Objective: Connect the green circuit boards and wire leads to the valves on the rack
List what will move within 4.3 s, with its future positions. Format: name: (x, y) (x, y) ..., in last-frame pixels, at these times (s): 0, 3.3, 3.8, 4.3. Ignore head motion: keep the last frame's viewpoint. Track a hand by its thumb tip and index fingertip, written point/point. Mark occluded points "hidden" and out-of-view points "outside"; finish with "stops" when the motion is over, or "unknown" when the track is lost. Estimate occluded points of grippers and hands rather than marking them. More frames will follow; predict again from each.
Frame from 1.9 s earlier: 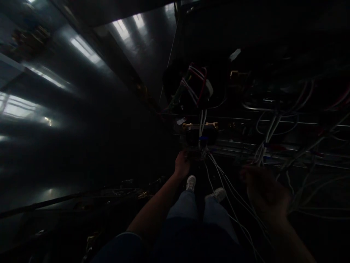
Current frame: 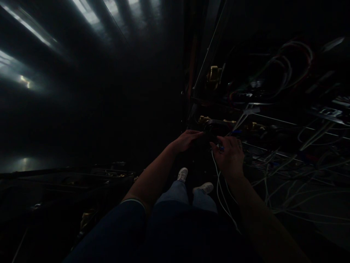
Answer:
right hand: (211, 142)/(215, 137) outside unknown

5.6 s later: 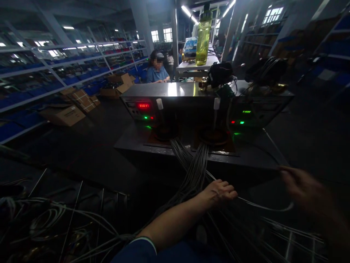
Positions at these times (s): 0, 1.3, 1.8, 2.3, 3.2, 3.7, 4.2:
grey cable bundle: (183, 157) (183, 157) (178, 149) (181, 156) (169, 166) (167, 172) (168, 181)
grey cable bundle: (198, 167) (198, 167) (198, 167) (201, 160) (190, 142) (188, 146) (188, 151)
loose grey wire lead: hidden hidden (264, 167) (231, 150) hidden hidden hidden
left hand: (230, 193)/(231, 193) (158, 121)/(159, 119) (195, 152)/(189, 151) (207, 182)/(192, 167) (183, 138)/(187, 134) (182, 146)/(187, 141) (184, 153)/(186, 146)

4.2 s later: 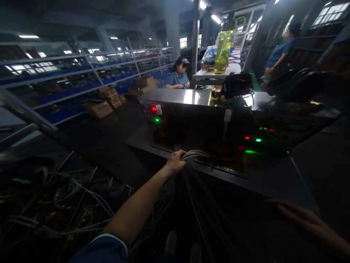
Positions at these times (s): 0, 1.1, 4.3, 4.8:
grey cable bundle: (167, 186) (179, 158) (150, 201) (178, 201)
grey cable bundle: (189, 161) (190, 164) (203, 177) (206, 176)
left hand: (184, 162)/(188, 155) (185, 178)/(190, 169) (167, 144)/(166, 146) unknown
right hand: (258, 201)/(251, 199) (194, 139)/(195, 139) (189, 182)/(192, 183) (192, 177)/(191, 173)

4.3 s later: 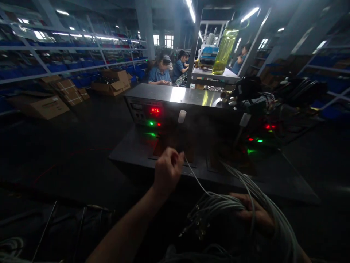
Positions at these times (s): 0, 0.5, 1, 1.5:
grey cable bundle: (183, 254) (228, 243) (269, 233) (238, 221)
grey cable bundle: (246, 199) (272, 207) outside outside
right hand: (234, 212)/(233, 209) (250, 210)/(239, 201) outside outside

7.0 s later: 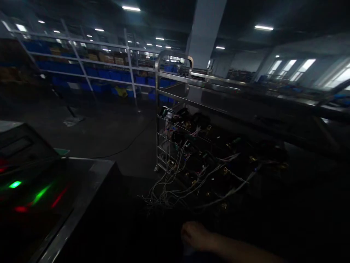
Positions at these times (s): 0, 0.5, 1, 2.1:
valve assembly with green circuit board: (262, 152) (244, 149) (229, 155) (203, 126)
right hand: (186, 234)/(184, 234) (240, 171)/(239, 169) (231, 152)/(231, 158) (200, 133)/(201, 132)

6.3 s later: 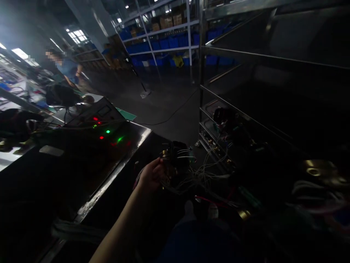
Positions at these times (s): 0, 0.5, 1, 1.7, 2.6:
valve assembly with green circuit board: hidden (218, 189) (196, 201) (195, 185) (193, 181)
black and brass valve with leads: (175, 161) (168, 183) (168, 197) (162, 200) (169, 201)
left hand: (159, 158)/(162, 161) (158, 189)/(158, 195) (168, 207)/(172, 203) (164, 213)/(168, 209) (161, 205)/(164, 201)

